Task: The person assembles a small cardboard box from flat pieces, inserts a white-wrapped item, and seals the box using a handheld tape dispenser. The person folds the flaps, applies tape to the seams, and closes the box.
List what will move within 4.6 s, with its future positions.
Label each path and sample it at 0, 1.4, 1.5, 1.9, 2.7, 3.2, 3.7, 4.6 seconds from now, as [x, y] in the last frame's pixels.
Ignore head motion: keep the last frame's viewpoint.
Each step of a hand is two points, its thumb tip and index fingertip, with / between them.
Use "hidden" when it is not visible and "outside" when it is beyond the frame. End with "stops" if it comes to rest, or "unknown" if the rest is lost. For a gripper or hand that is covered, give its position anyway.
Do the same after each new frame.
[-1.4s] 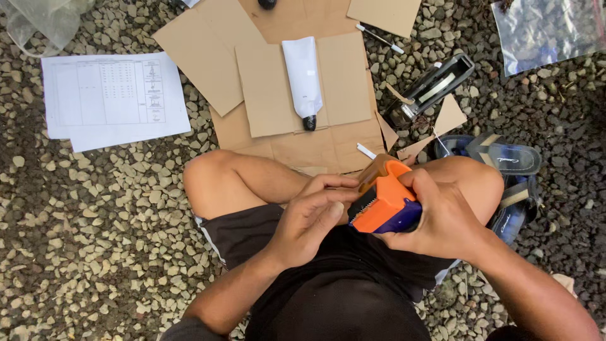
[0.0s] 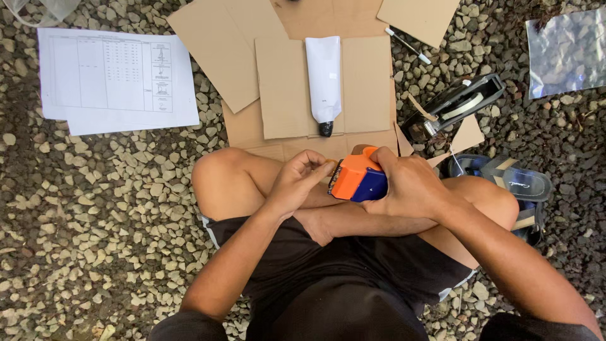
orange and blue tape dispenser: [360, 177] [375, 134] [369, 132] [396, 142] [404, 154] stops
strip of brown packing tape: hidden [341, 134] [341, 144] [341, 135] [345, 144] [333, 125] stops
left hand: [328, 166]/[327, 167] [319, 149]/[313, 152] [331, 157]/[327, 158] [330, 155]/[315, 156] [329, 139]/[318, 141] [325, 119]/[312, 122] [322, 117]/[311, 121] [323, 110]/[315, 113]
right hand: [367, 201]/[377, 157] [373, 160]/[398, 129] [364, 159]/[400, 133] [372, 151]/[402, 139] [368, 136]/[373, 141] [348, 116]/[357, 119] [342, 112]/[354, 112] [343, 103]/[353, 105]

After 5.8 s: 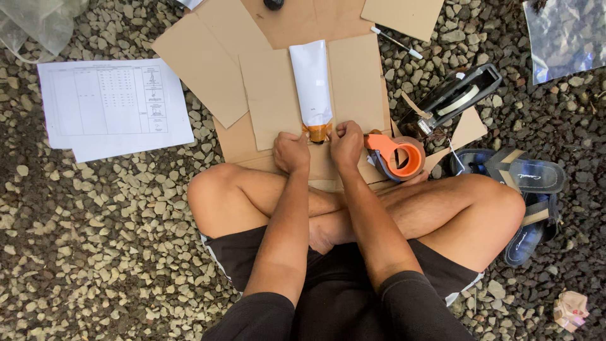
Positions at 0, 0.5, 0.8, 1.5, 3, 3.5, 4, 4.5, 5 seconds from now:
cardboard sleeve with colour marks: [312, 91] [312, 91] [312, 91] [312, 91] [313, 91] [315, 85] [302, 66] [319, 75] [339, 139]
white paper-wrapped item with black end: [312, 87] [312, 87] [312, 87] [312, 87] [311, 89] [302, 84] [322, 100] [346, 117] [375, 139]
strip of brown packing tape: [317, 132] [316, 136] [318, 134] [318, 134] [315, 134] [298, 125] hidden hidden hidden
left hand: [308, 126]/[294, 131] [305, 136]/[291, 128] [317, 149]/[303, 118] [326, 139]/[302, 114] [279, 122]/[262, 121] [274, 109]/[258, 79] [322, 89]/[294, 66] [309, 100]/[300, 76] [293, 162]/[307, 136]
right hand: [326, 119]/[338, 117] [330, 136]/[333, 119] [324, 141]/[328, 108] [319, 136]/[326, 105] [350, 119]/[370, 105] [340, 106]/[360, 102] [309, 111]/[306, 85] [315, 115]/[318, 89] [376, 165]/[397, 78]

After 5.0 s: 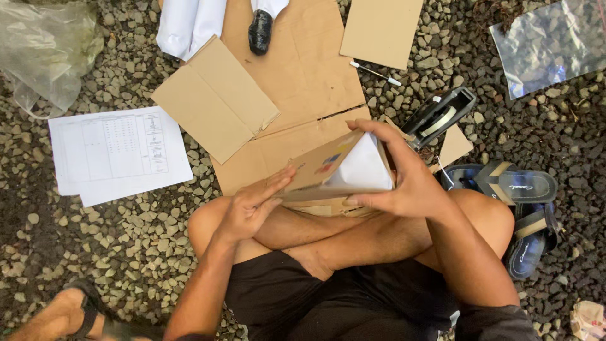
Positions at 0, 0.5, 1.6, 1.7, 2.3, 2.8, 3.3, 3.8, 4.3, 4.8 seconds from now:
orange and blue tape dispenser: hidden hidden [370, 180] [364, 178] [325, 179] [313, 170] [310, 169] [309, 166] stops
cardboard sleeve with colour marks: [327, 170] [337, 179] [297, 163] [296, 163] [291, 147] [288, 140] [286, 140] [289, 145] [289, 147] [282, 146]
white paper-wrapped item with black end: [360, 169] [375, 184] hidden hidden hidden hidden hidden hidden hidden hidden
left hand: [280, 200]/[289, 176] [282, 203]/[291, 183] [289, 172]/[293, 157] [288, 172]/[292, 157] [286, 165]/[292, 143] [281, 146]/[293, 142] [292, 145]/[291, 150] [290, 138]/[284, 144] [282, 140]/[281, 142] [290, 176]/[295, 137]
right hand: [352, 202]/[362, 123] [362, 212]/[373, 142] [362, 197]/[376, 190] [357, 196]/[366, 186] [310, 202]/[323, 179] [298, 191]/[312, 172] [298, 190]/[312, 174] [300, 189]/[312, 172] stops

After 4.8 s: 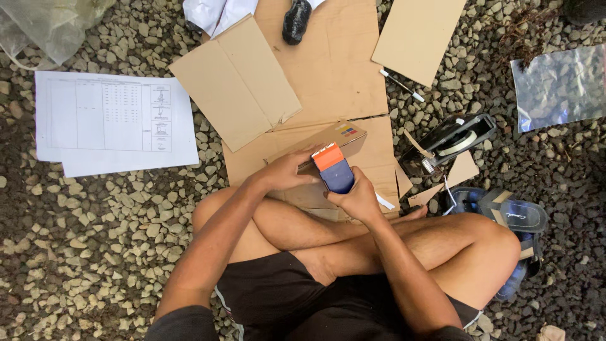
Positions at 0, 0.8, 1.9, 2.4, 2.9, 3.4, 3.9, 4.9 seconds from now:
orange and blue tape dispenser: [334, 169] [334, 177] [335, 180] [347, 189] [348, 185] [360, 191] [380, 182] [369, 194]
cardboard sleeve with colour marks: [319, 150] [322, 152] [333, 159] [334, 161] [334, 158] [333, 159] [334, 159] [315, 129]
left hand: [320, 182]/[331, 143] [311, 170]/[332, 145] [343, 159]/[343, 137] [343, 161]/[345, 141] [346, 160]/[348, 138] [331, 179]/[324, 134] [345, 165]/[336, 135] [231, 87]/[198, 77]
right hand: [327, 193]/[341, 179] [330, 202]/[348, 187] [333, 207]/[358, 176] [350, 193]/[348, 179] [340, 200]/[353, 180] [365, 215]/[378, 188] [366, 197]/[403, 172] [340, 85]/[351, 72]

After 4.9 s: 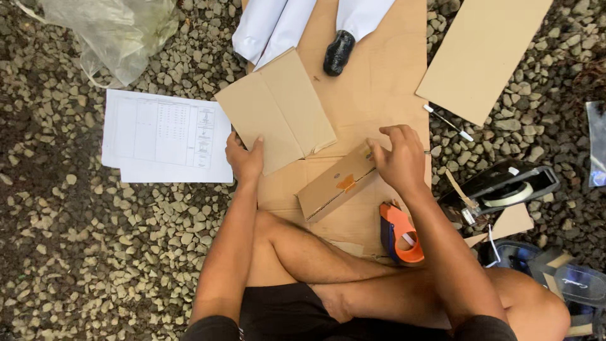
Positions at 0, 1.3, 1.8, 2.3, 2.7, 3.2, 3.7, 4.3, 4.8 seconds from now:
cardboard sleeve with colour marks: [339, 182] [340, 232] [256, 227] [299, 207] [352, 160] [337, 155] [346, 185] [361, 182] [357, 195]
white paper-wrapped item with black end: hidden hidden hidden [336, 141] [359, 127] [385, 111] hidden hidden hidden
creased plain cardboard piece: [276, 111] [529, 326] [444, 282] [299, 166] stops
long rectangular cardboard strip: [483, 55] [483, 55] [483, 55] [483, 55] [483, 39] [482, 63] [341, 169] [386, 179] [360, 195]
left hand: [261, 132]/[231, 121] [337, 246]/[323, 213] [246, 266]/[243, 237] [279, 240]/[282, 221] [337, 183]/[329, 158] [309, 172]/[307, 141] [322, 201]/[324, 174] [339, 214]/[324, 188] [335, 199]/[328, 187]
right hand: [370, 140]/[384, 127] outside outside/[447, 324] [423, 190]/[439, 177] [470, 101]/[501, 107] [510, 121]/[526, 116] [390, 231]/[396, 221] [360, 245]/[372, 236] [347, 234]/[380, 207]

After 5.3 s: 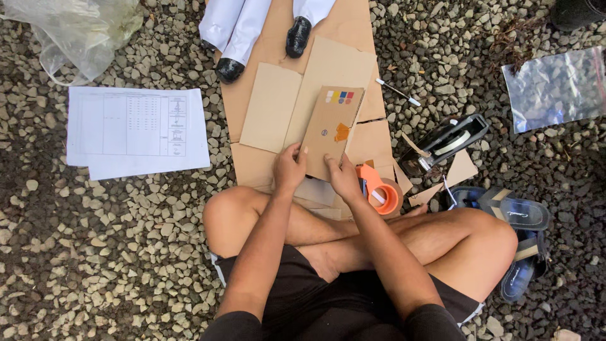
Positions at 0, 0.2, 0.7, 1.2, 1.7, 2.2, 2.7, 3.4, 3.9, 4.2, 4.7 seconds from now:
cardboard sleeve with colour marks: [330, 131] [324, 156] [358, 217] [365, 248] [373, 297] [383, 256] [369, 254] [366, 247] [353, 228] [347, 222] [388, 236]
white paper-wrapped item with black end: hidden hidden [328, 162] [339, 231] [357, 295] [349, 201] [341, 187] [337, 183] [350, 179] [333, 181] hidden
long rectangular cardboard strip: [327, 99] [327, 99] [327, 99] [327, 99] [327, 99] [327, 99] [327, 99] [327, 99] [327, 99] [327, 99] [332, 140]
left hand: [310, 145]/[300, 139] [308, 153]/[311, 144] [337, 211]/[356, 196] [338, 306]/[357, 221] outside/[358, 248] [354, 271]/[371, 229] [340, 233]/[367, 217] [343, 229]/[361, 216] [376, 258]/[319, 196] [369, 248]/[304, 188] [318, 182]/[285, 158]
right hand: [326, 151]/[330, 145] [338, 183]/[336, 170] [377, 213]/[384, 203] [391, 260]/[398, 238] [404, 304]/[409, 275] [405, 257]/[402, 234] [389, 250]/[389, 219] [380, 255]/[382, 222] [360, 264]/[383, 209] [345, 283]/[378, 217] [399, 261]/[399, 226]

